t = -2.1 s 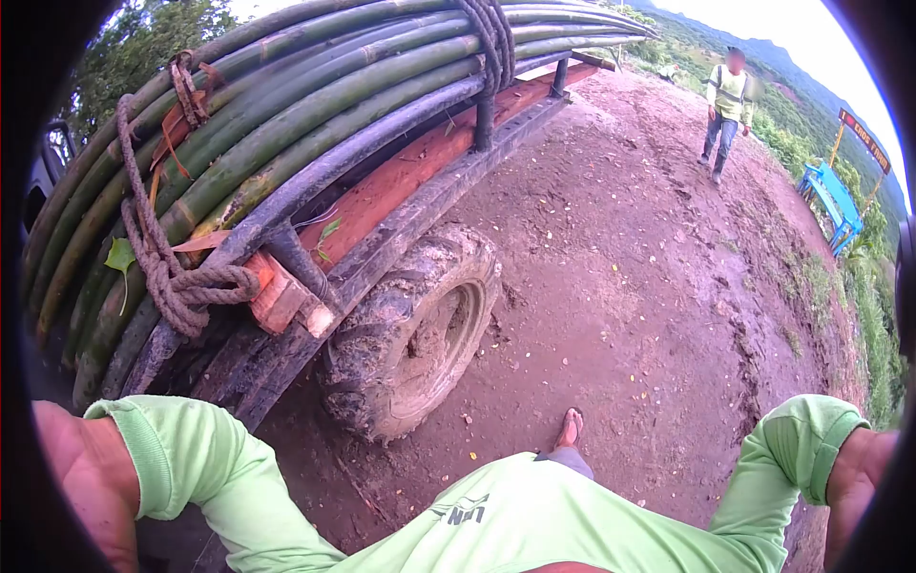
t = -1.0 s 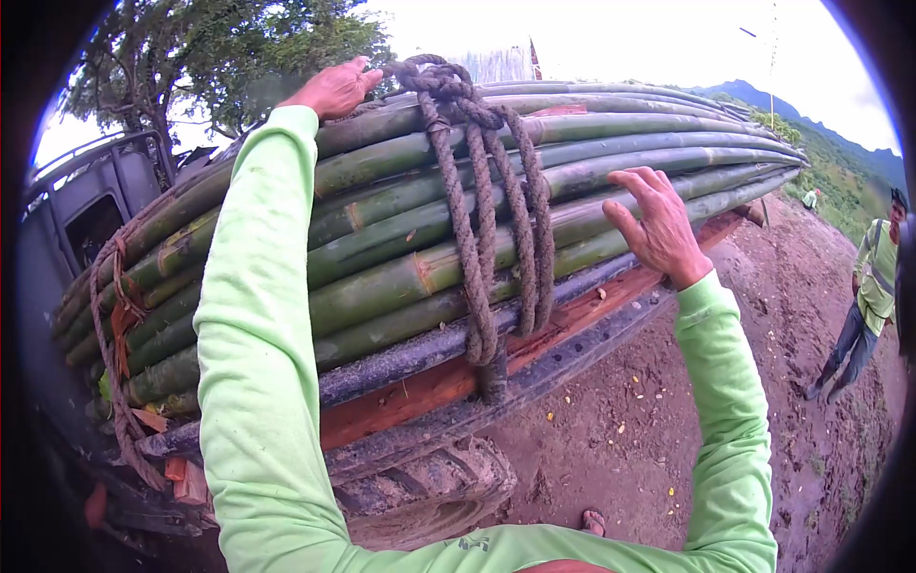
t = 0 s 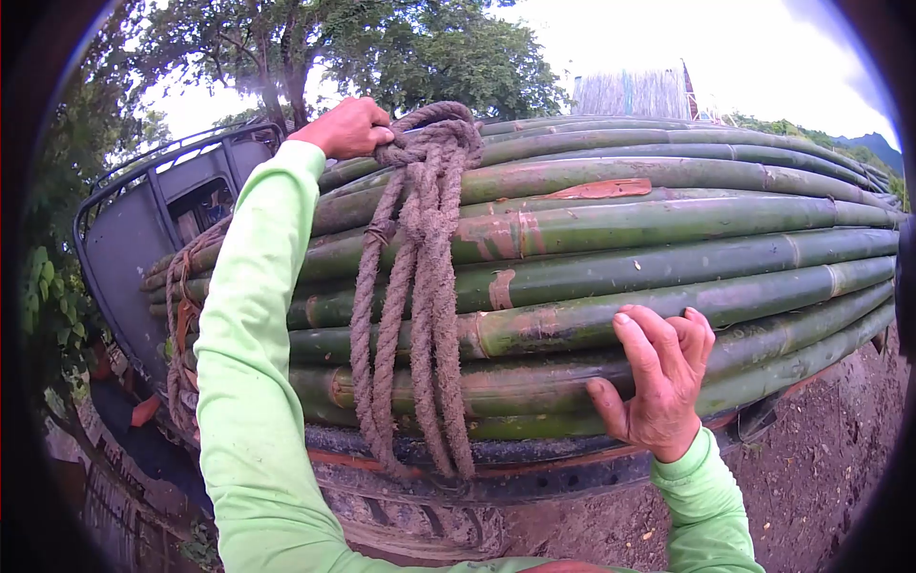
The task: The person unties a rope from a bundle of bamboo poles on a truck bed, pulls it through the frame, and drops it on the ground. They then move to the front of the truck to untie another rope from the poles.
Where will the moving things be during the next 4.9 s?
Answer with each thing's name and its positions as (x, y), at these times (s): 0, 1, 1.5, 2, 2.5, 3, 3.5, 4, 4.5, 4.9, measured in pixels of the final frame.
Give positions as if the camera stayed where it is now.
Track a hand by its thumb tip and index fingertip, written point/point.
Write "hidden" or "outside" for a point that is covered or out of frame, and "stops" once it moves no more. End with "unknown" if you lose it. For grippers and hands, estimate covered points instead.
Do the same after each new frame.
thick brown rope: (429, 215) (312, 241) (397, 224) (404, 219) (408, 219) (342, 249) (388, 220) (334, 247) (307, 254) (326, 251)
left hand: (387, 135)/(383, 132) (426, 38)/outside (388, 101)/(380, 113) (400, 137)/(391, 123) (402, 124)/(403, 123) (381, 113)/(390, 105) (397, 122)/(414, 110) (351, 134)/(374, 112) (289, 146)/(292, 115) (264, 144)/(268, 123)
right hand: (598, 378)/(623, 318) (624, 352)/(660, 275) (482, 269)/(462, 219) (539, 125)/(550, 126) (548, 186)/(529, 146) (406, 121)/(437, 127) (483, 171)/(491, 157) (372, 107)/(397, 84) (364, 114)/(393, 99) (364, 157)/(358, 95)

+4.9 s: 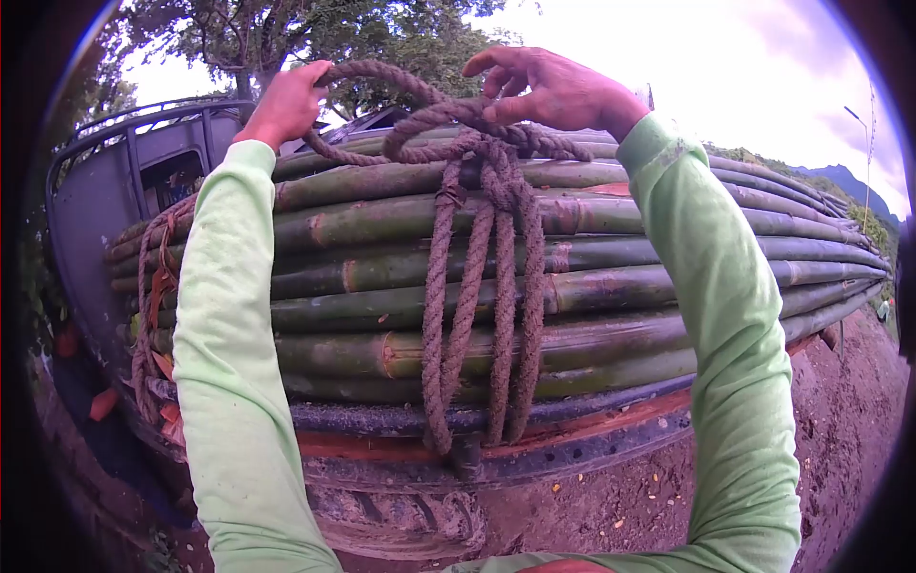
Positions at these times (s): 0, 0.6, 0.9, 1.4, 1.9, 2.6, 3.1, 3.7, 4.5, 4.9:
thick brown rope: (499, 183) (501, 185) (507, 181) (484, 194) (490, 182) (480, 227) (503, 189) (489, 198) (503, 195) (478, 263)
left hand: (327, 91)/(335, 72) (227, 195)/(230, 182) (260, 266)/(299, 229) (443, 142)/(416, 155) (468, 146)/(461, 150) (458, 136)/(445, 146) (365, 210)/(378, 179) (448, 165)/(432, 173) (377, 188)/(379, 176) (390, 153)/(388, 136)
right hand: (488, 120)/(473, 67) (586, 146)/(583, 135) (611, 104)/(620, 102) (551, 202)/(528, 182) (565, 206)/(552, 194) (465, 164)/(474, 163) (605, 175)/(611, 172) (555, 147)/(564, 164) (629, 220)/(644, 189) (451, 191)/(460, 190)

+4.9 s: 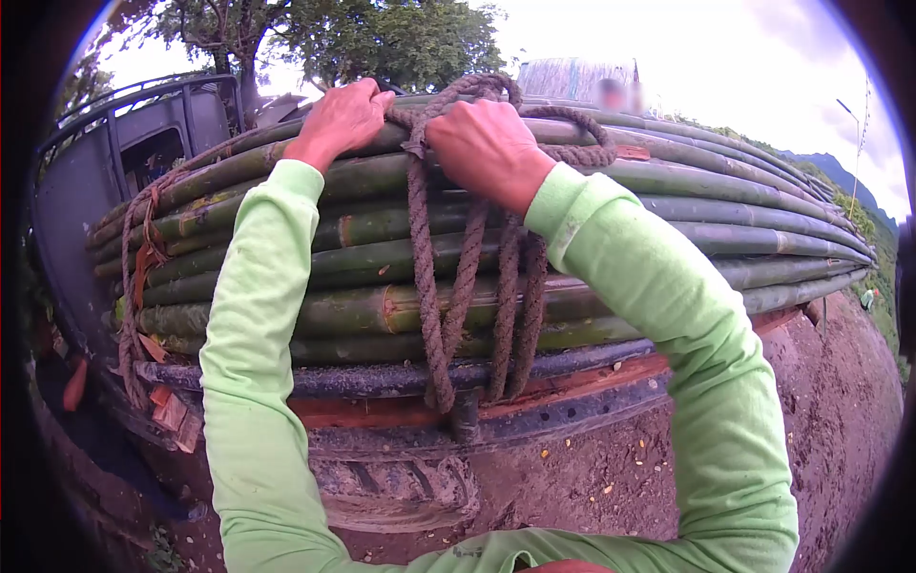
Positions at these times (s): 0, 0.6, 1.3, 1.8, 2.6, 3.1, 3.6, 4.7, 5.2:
thick brown rope: (477, 215) (506, 142) (501, 142) (508, 140) (502, 145) (495, 142) (494, 141) (617, 150) (516, 261)
left hand: (388, 108)/(385, 93) (369, 104)/(362, 97) (446, 110)/(429, 126) (466, 95)/(452, 107) (339, 102)/(325, 105) (429, 146)/(385, 134) (462, 133)/(457, 119) outside (702, 363)/(642, 334)
right hand: (454, 141)/(463, 141) (559, 168)/(585, 159) (561, 124)/(561, 99) (572, 63)/(591, 65) (584, 196)/(582, 138) (468, 91)/(452, 57) (474, 81)/(467, 68) (650, 520)/(649, 507) outside

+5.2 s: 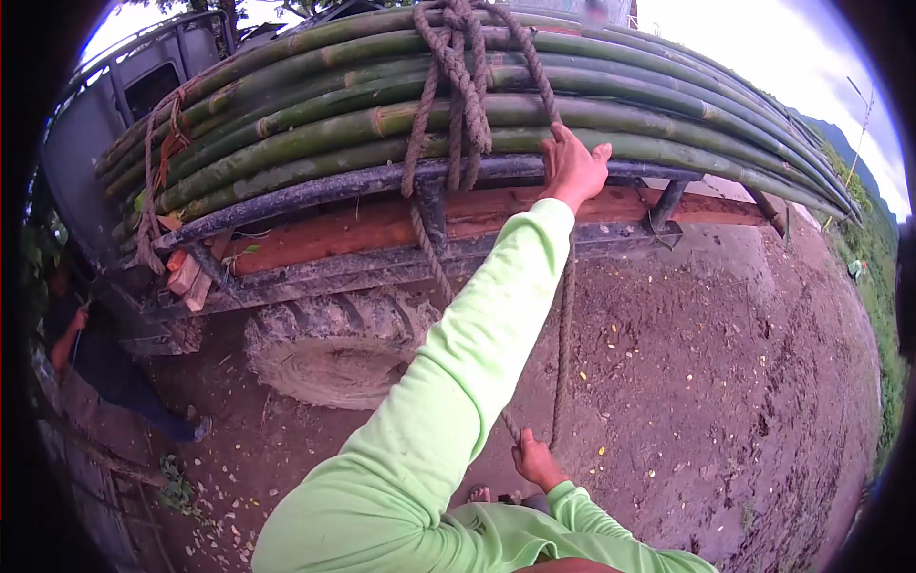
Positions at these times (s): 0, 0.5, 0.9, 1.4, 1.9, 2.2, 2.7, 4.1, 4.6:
thick brown rope: (461, 79) (508, 78) (496, 64) (435, 103) (405, 294) (461, 97) (484, 72) (558, 409) (556, 378)
left hand: (604, 146)/(554, 126) (574, 285)/(556, 290) (542, 529)/(529, 523) (422, 471)/(420, 476) (322, 485)/(308, 466) (224, 403)/(218, 382) (425, 266)/(398, 224) (506, 322)/(511, 289) (651, 522)/(650, 518)
right hand: (516, 449)/(524, 442) (674, 384)/(657, 384) (573, 178)/(563, 209) (528, 426)/(532, 424) (413, 409)/(421, 391) (448, 204)/(447, 191) (690, 39)/(688, 61) (735, 556)/(735, 565) (769, 394)/(794, 370)

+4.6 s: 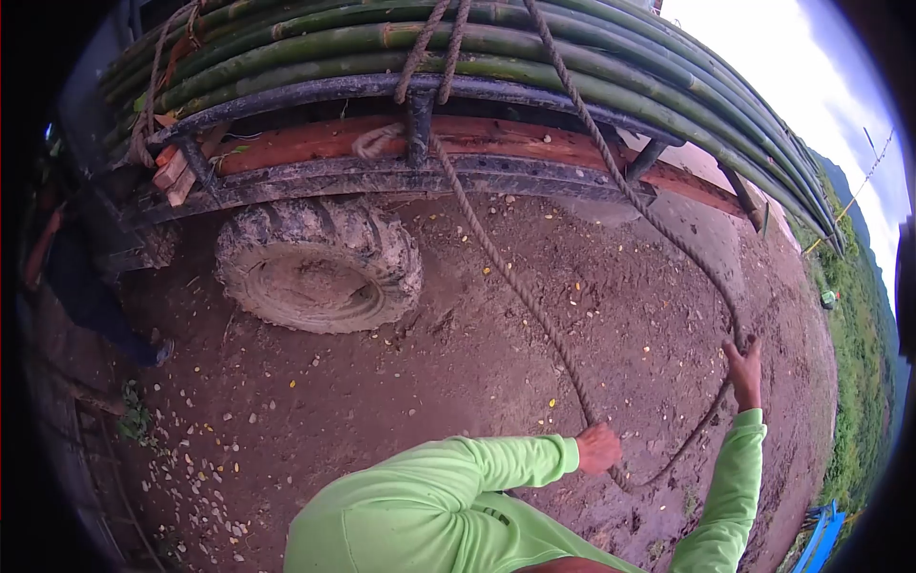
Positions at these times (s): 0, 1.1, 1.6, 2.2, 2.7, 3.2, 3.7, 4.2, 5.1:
thick brown rope: (515, 286) (551, 47) outside outside outside outside (455, 9) (424, 56) (495, 168)
left hand: (600, 460)/(599, 456) (502, 70)/(486, 60) outside outside outside (476, 8)/(460, 17) (429, 49)/(414, 63) (416, 113)/(425, 140) (503, 67)/(504, 98)
right hand: (726, 343)/(753, 331) (568, 141)/(579, 120) outside outside outside outside (467, 42)/(451, 57) (444, 282)/(443, 272) (465, 428)/(466, 440)

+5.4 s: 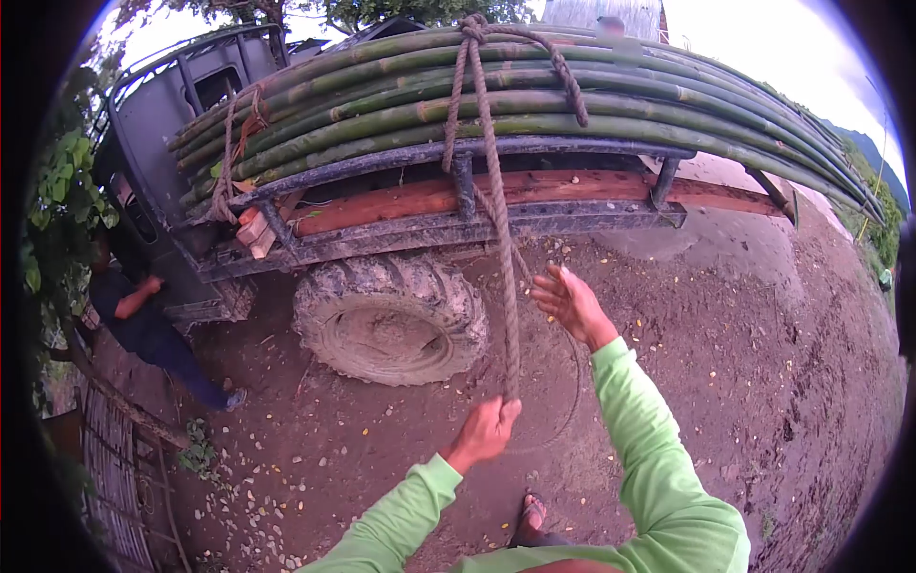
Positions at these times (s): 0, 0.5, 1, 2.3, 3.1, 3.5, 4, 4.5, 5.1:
thick brown rope: (499, 201) (503, 194) (439, 146) (470, 187) (466, 176) (491, 220) (543, 267) (552, 181) (640, 350)
left hand: (516, 402)/(505, 413) (379, 515)/(366, 504) (444, 111)/(447, 128) (450, 302)/(444, 293) (430, 91)/(430, 117) (464, 170)/(458, 113) (497, 251)/(493, 253) (527, 336)/(527, 313) (480, 217)/(502, 239)
right hand: (564, 267)/(547, 267) (521, 220)/(501, 240) (440, 226)/(448, 226) (444, 136)/(455, 120) (446, 82)/(446, 52) (530, 202)/(537, 230) (753, 271)/(790, 242) (448, 250)/(468, 253) (714, 519)/(723, 514)

